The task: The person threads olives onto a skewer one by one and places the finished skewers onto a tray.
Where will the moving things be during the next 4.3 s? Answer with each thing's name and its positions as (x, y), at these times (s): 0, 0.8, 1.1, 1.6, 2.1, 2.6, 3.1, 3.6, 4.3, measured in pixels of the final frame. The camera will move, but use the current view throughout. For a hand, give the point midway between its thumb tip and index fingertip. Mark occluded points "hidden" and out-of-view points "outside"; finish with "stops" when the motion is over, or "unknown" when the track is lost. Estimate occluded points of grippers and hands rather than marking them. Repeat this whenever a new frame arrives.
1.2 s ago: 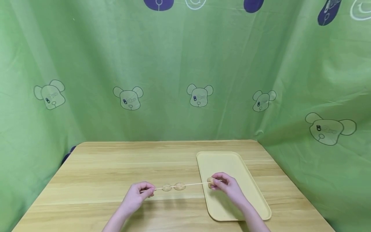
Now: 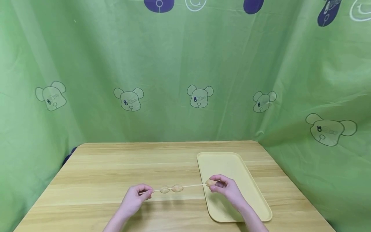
tan olive: (210, 184) (209, 182) (207, 182) (206, 181) (204, 182) (202, 182) (200, 183) (198, 184) (198, 187)
right hand: (219, 182) (216, 180) (215, 181) (214, 180) (213, 180) (211, 180) (208, 182) (207, 183) (206, 185)

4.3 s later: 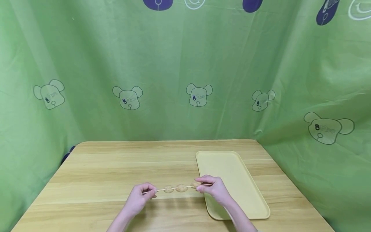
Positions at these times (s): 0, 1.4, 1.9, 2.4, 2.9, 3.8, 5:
wooden skewer with olives: (181, 188) (174, 184) (172, 184) stops
tan olive: (197, 185) (187, 181) (185, 181) stops
left hand: (166, 190) (160, 187) stops
right hand: (205, 183) (223, 174) (221, 177) (219, 181) (218, 182) (216, 180) (212, 180)

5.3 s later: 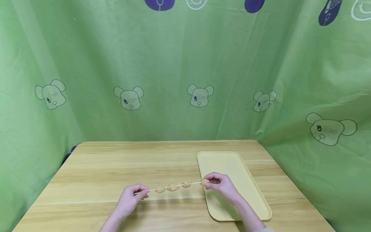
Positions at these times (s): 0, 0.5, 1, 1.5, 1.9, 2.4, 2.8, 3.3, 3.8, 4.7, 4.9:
wooden skewer with olives: (173, 187) (173, 187) (174, 187) (175, 188) (175, 189) (176, 189) (177, 191) (181, 193) (186, 196) (193, 177) (199, 172)
tan olive: (186, 184) (186, 185) (187, 184) (189, 185) (189, 186) (189, 186) (190, 186) (193, 185) (198, 183) (199, 158) (204, 155)
tan olive: (205, 182) (203, 183) (201, 183) (200, 184) (200, 184) (201, 183) (201, 183) (203, 178) (206, 175) (203, 151) (207, 147)
left hand: (158, 189) (158, 190) (159, 191) (160, 191) (160, 193) (161, 193) (163, 197) (170, 208) (180, 215) (197, 195) (203, 191)
right hand: (213, 181) (211, 181) (209, 181) (209, 182) (209, 182) (209, 181) (209, 181) (212, 177) (216, 173) (245, 175) (260, 181)

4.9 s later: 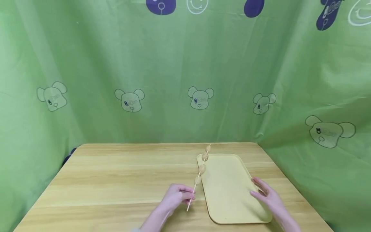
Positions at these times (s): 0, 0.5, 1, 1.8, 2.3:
wooden skewer with olives: (199, 174) (215, 174) (219, 178) (222, 185) (221, 186)
tan olive: (205, 157) (215, 157) (215, 162) (218, 170) (217, 170)
tan olive: (208, 149) (216, 150) (214, 156) (217, 164) (217, 163)
left hand: (204, 193) (223, 190) (230, 192) (235, 197) (235, 195)
right hand: (260, 183) (276, 202) (274, 204) (274, 202) (275, 201)

